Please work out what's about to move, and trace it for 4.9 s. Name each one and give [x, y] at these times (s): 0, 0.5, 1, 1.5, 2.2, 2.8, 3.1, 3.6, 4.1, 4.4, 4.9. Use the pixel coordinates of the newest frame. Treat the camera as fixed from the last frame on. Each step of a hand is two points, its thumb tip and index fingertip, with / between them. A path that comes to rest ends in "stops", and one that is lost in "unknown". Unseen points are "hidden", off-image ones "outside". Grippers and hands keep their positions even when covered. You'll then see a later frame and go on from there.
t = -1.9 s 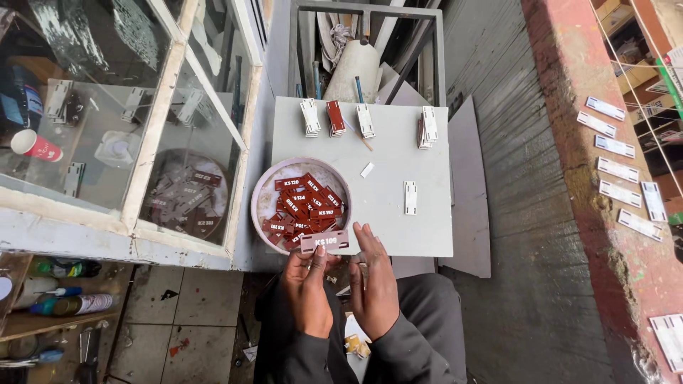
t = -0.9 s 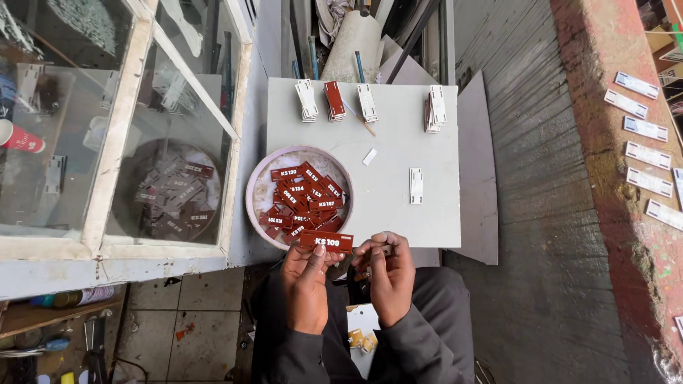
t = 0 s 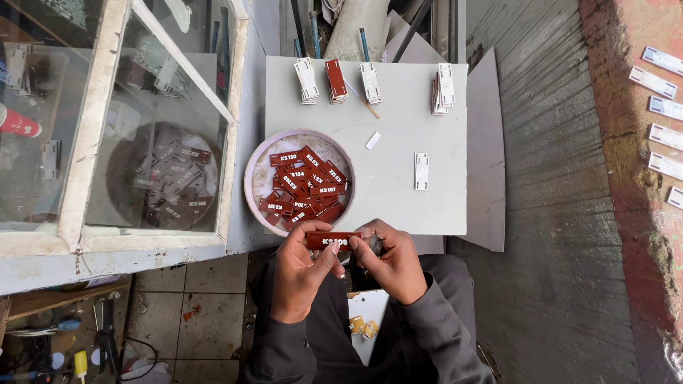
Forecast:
red tag marked KS 109: [333, 241] [335, 242] [336, 241] [337, 239] [343, 234] [337, 214] [342, 200] stops
white slotted tag: [420, 171] [420, 171] [420, 171] [420, 171] [420, 171] [420, 171] [420, 171] [424, 177] [367, 223] [366, 225] [373, 228]
left hand: [337, 244]/[330, 230] [339, 244]/[331, 234] [340, 243]/[333, 235] [341, 241]/[333, 232] [299, 227]/[321, 215] [301, 247]/[305, 251] [308, 247]/[315, 240] [320, 249]/[326, 242] [370, 221]/[369, 206] [368, 222]/[376, 213] [376, 224]/[376, 215]
right hand: [352, 240]/[355, 246] [354, 240]/[355, 245] [355, 240]/[358, 245] [356, 239]/[358, 244] [365, 234]/[368, 242] [355, 213]/[344, 222] [400, 198]/[408, 194] [423, 194]/[436, 197] [377, 243]/[381, 241] [373, 246]/[387, 242] [372, 242]/[382, 246]

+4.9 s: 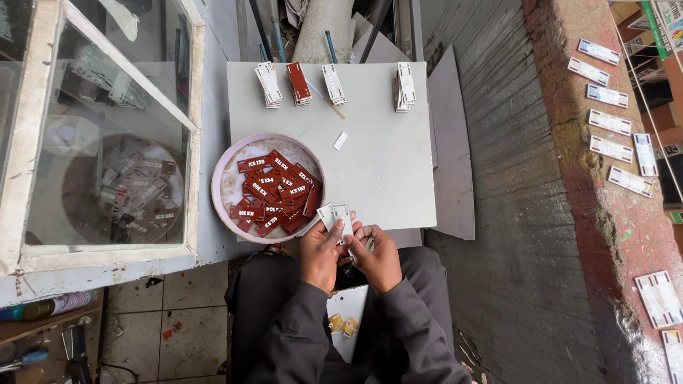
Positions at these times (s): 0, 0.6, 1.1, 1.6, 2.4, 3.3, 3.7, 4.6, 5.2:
red tag marked KS 106, with peelable white covering: [329, 220] [315, 233] [321, 235] [330, 255] [327, 265] [337, 316] [338, 327] [338, 319] [340, 320]
white slotted tag: [343, 223] [371, 185] stops
small metal blade: hidden hidden [358, 238] [366, 251] [369, 253] [394, 303] [398, 318] [394, 303] [402, 307]
left hand: [346, 219]/[346, 211] [316, 232]/[321, 222] [327, 232]/[321, 233] [340, 250]/[339, 243] [338, 260]/[341, 251] [356, 312]/[363, 294] [357, 324]/[366, 307] [357, 315]/[364, 298] [361, 317]/[367, 297]
right hand: [345, 238]/[355, 241] [402, 190]/[407, 179] [359, 237]/[361, 236] [370, 253]/[359, 245] [384, 259]/[369, 250] [386, 299]/[383, 301] [390, 319]/[390, 320] [384, 302]/[386, 307] [393, 309]/[391, 309]

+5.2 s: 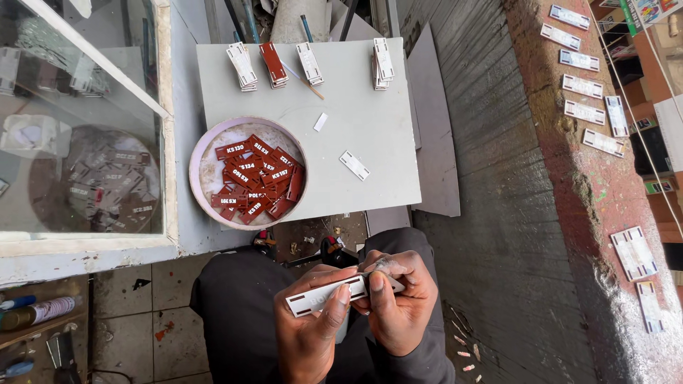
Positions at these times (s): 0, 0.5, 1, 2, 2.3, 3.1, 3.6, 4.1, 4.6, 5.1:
red tag marked KS 106, with peelable white covering: [327, 295] [326, 293] [327, 289] [328, 277] [326, 278] [323, 274] [322, 261] [320, 261] [320, 250] [329, 236]
small metal blade: [386, 276] [385, 275] [385, 271] [382, 257] [381, 258] [377, 257] [364, 237] [361, 239] [363, 228] [364, 223]
left hand: [347, 291]/[353, 272] [347, 287]/[353, 271] [347, 284]/[353, 268] [345, 272]/[352, 259] [344, 272]/[351, 259] [343, 267]/[348, 256] [337, 253]/[340, 239] [337, 250]/[340, 237] [332, 239]/[339, 224] [342, 235]/[344, 212]
right hand: [378, 279]/[376, 280] [378, 277]/[377, 279] [376, 272]/[376, 276] [374, 257]/[374, 262] [371, 257]/[374, 264] [364, 256]/[370, 259] [361, 242]/[354, 238] [348, 245]/[356, 256] [348, 237]/[353, 236] [347, 232]/[353, 234]

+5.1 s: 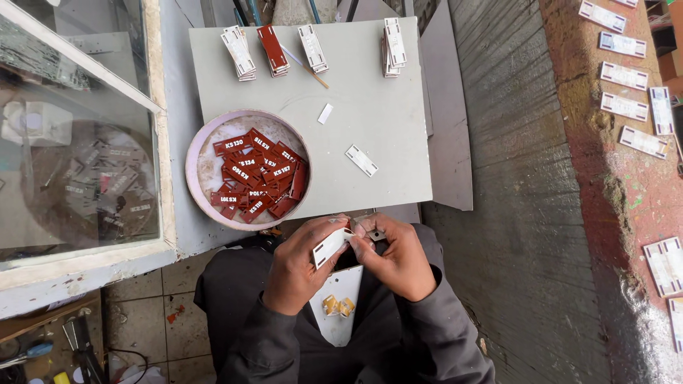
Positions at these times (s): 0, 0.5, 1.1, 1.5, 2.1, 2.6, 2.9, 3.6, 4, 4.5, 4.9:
red tag marked KS 106, with peelable white covering: [332, 245] [338, 242] [341, 236] [336, 232] [321, 232] [316, 239] [322, 241] [324, 242] [320, 249] [319, 257] [315, 256]
small metal blade: [370, 229] [376, 239] [387, 259] [406, 276] [449, 269] [386, 235] [346, 226] [346, 237] [370, 225] [363, 236] [376, 256]
strip of white masking film: hidden [352, 244] [355, 254] [368, 273] [416, 288] [336, 314] stops
left hand: [346, 243]/[348, 220] [349, 242]/[349, 219] [341, 233]/[345, 217] [328, 231]/[337, 213] [338, 240]/[340, 224] [341, 248]/[338, 230] [341, 250]/[342, 229] [334, 255]/[339, 236] [331, 266]/[340, 247] [333, 273]/[340, 250] [330, 268]/[340, 246]
right hand: [351, 238]/[358, 240] [357, 244]/[361, 246] [367, 265]/[374, 270] [393, 293]/[402, 298] [448, 308]/[447, 301] [373, 237]/[384, 240] [324, 243]/[330, 239] [332, 254]/[338, 254] [368, 230]/[362, 223] [371, 247]/[358, 234] [374, 265]/[373, 252]

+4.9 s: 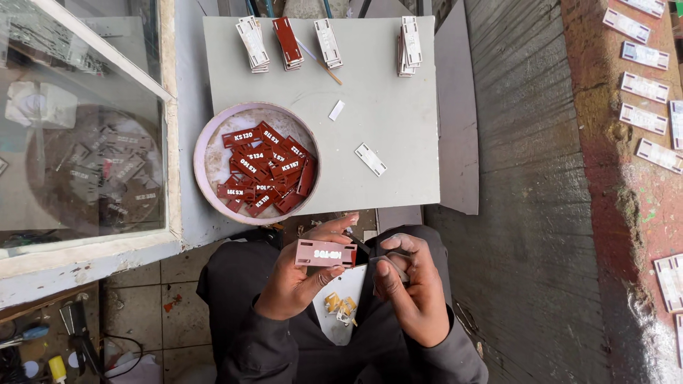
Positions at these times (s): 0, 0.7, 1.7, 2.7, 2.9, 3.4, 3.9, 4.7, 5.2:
red tag marked KS 106, with peelable white covering: [326, 254] [340, 239] [340, 238] [355, 230] [355, 232] [358, 241] [332, 236] [338, 238] [338, 239]
small metal blade: [386, 257] [363, 245] [368, 237] [389, 230] [392, 230] [383, 230] [374, 229] [363, 245] [361, 246]
left hand: [341, 268]/[351, 245] [336, 253]/[357, 250] [338, 252]/[355, 251] [341, 231]/[341, 231] [322, 233]/[321, 232] [354, 257]/[344, 221] [314, 243]/[337, 209] [318, 244]/[340, 213] [320, 244]/[350, 225]
right hand: [384, 266]/[383, 253] [359, 247]/[355, 250] [378, 236]/[361, 226] [371, 239]/[374, 249] [378, 241]/[377, 250] [386, 245]/[379, 262] [379, 238]/[380, 239] [360, 247]/[363, 256] [356, 248]/[356, 262]

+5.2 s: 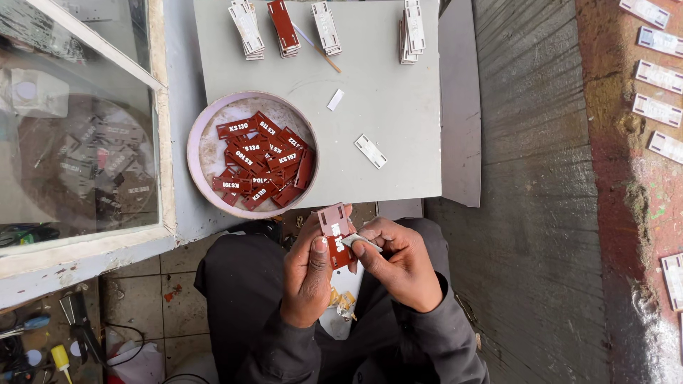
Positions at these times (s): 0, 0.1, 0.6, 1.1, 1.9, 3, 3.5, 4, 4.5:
red tag marked KS 106, with peelable white covering: [337, 235] [338, 235] [338, 238] [337, 238] [328, 231] [337, 244] [334, 243] [335, 245] [339, 256]
small metal blade: [361, 242] [361, 242] [361, 245] [357, 249] [369, 268] [360, 255] [361, 264] [374, 263] [375, 253]
left hand: [318, 241]/[349, 220] [320, 239]/[350, 220] [317, 243]/[347, 219] [315, 243]/[350, 227] [312, 242]/[332, 208] [314, 251]/[342, 224] [312, 249]/[346, 227] [313, 250]/[350, 223] [323, 256]/[357, 248]
right hand: [356, 244]/[355, 258] [356, 244]/[356, 255] [359, 249]/[358, 255] [357, 253]/[355, 260] [372, 279]/[364, 275] [362, 256]/[361, 265] [366, 262]/[364, 268] [379, 261]/[381, 272] [386, 258]/[378, 268]

